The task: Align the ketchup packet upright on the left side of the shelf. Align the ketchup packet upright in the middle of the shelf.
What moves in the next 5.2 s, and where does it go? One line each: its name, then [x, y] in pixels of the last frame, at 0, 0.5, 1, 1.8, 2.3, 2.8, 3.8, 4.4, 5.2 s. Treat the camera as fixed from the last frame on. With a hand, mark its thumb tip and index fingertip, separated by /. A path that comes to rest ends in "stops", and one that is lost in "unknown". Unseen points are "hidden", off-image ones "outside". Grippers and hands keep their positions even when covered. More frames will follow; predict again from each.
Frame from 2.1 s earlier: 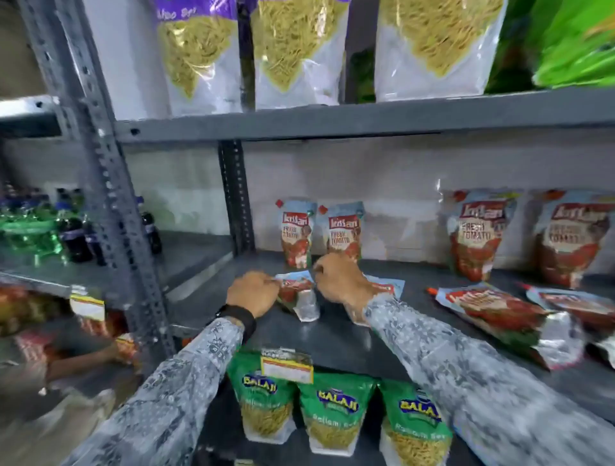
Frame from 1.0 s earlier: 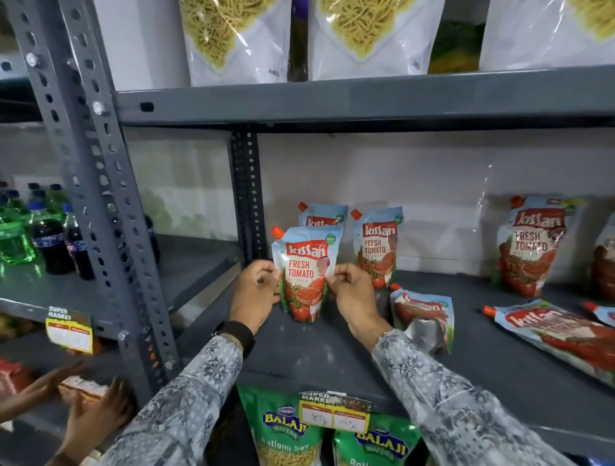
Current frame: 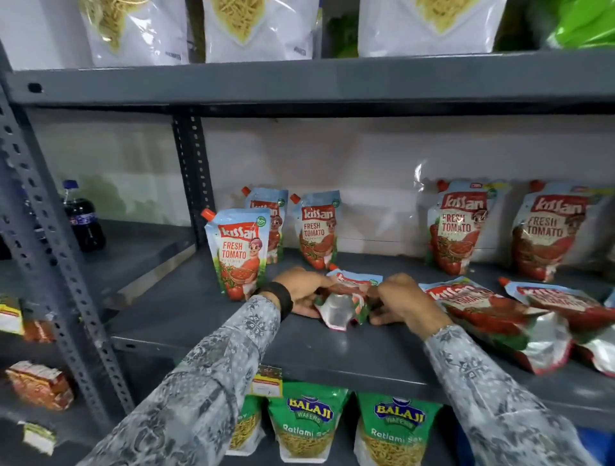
small Kissan ketchup pouch: [346, 298] [338, 240] [327, 259] [319, 261] stops
large Kissan ketchup pouch: [500, 322] [500, 322] [500, 322] [473, 319] [451, 278] [440, 266] [455, 265] stops
large Kissan ketchup pouch: [574, 318] [574, 318] [574, 318] [574, 318] [574, 318] [574, 318] [564, 323] [579, 277] [609, 277]
left hand: [338, 280]/[331, 289] [324, 257]/[313, 247] [315, 274]/[301, 259] [475, 301]/[456, 327] [463, 280]/[456, 284] [433, 276]/[427, 264] [593, 313]/[574, 319] [588, 297]/[563, 263] outside
right hand: [364, 291]/[370, 298] [358, 247]/[359, 246] [350, 266]/[350, 262] [499, 298]/[510, 297] [490, 275]/[488, 259] [472, 272]/[471, 268] [604, 320]/outside [608, 301]/outside outside

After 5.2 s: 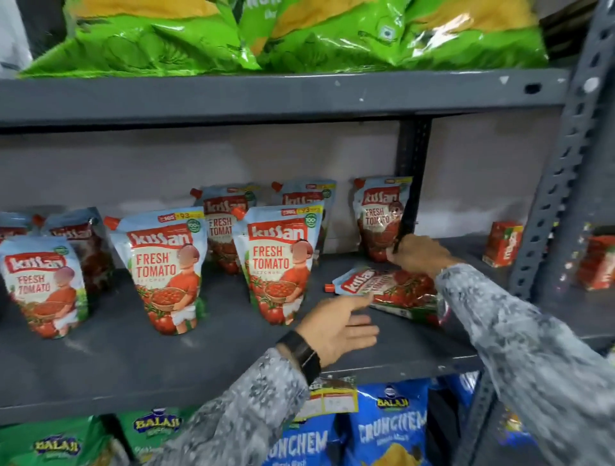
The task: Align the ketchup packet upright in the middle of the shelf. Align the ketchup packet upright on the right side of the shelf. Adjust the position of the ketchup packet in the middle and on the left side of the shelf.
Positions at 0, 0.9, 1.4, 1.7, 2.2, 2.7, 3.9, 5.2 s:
large Kissan ketchup pouch: [162, 271] [162, 271] [162, 271] [162, 271] [162, 271] [162, 271] [162, 271] [178, 272]
large Kissan ketchup pouch: [278, 263] [278, 263] [278, 263] [278, 263] [278, 263] [278, 263] [318, 264] [330, 271]
large Kissan ketchup pouch: [394, 293] [379, 261] [380, 264] [399, 258] [401, 259] stops
left hand: [376, 299]/[372, 306] [364, 269]/[343, 235] [376, 292]/[366, 263] [396, 288]/[385, 261] [399, 289]/[387, 260] [279, 286]/[274, 277] [315, 295]/[303, 268] [175, 308]/[171, 278]
right hand: [389, 254]/[401, 258] [400, 256]/[405, 251] [384, 292]/[389, 266] [406, 283]/[410, 264] [405, 283]/[414, 264] [354, 292]/[362, 281] [327, 305]/[330, 276] [191, 319]/[206, 285]

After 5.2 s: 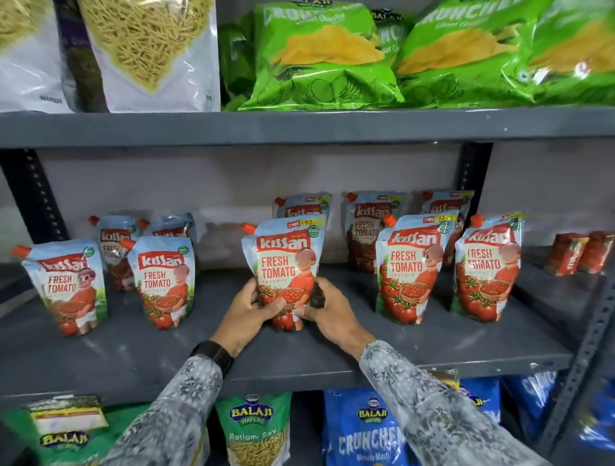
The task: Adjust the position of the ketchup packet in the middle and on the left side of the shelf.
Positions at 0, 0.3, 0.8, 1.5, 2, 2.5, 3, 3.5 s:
small Kissan ketchup pouch: [65, 286] [65, 286] [65, 286] [65, 286] [65, 286] [65, 286] [76, 282] [81, 287]
small Kissan ketchup pouch: [163, 282] [163, 282] [163, 282] [168, 279] [149, 283] [139, 285] stops
large Kissan ketchup pouch: [284, 272] [319, 272] stops
left hand: [283, 304]/[276, 277] [317, 305]/[307, 278] [321, 305]/[310, 280] [145, 298]/[128, 276] [136, 309]/[138, 288] [103, 316]/[108, 297] [56, 317]/[54, 288] [60, 319]/[61, 291]
right hand: [296, 314]/[303, 285] [330, 314]/[335, 284] [332, 313]/[339, 283] [175, 311]/[201, 278] [147, 313]/[163, 287] [160, 310]/[175, 296] [55, 322]/[82, 286] [63, 320]/[83, 297]

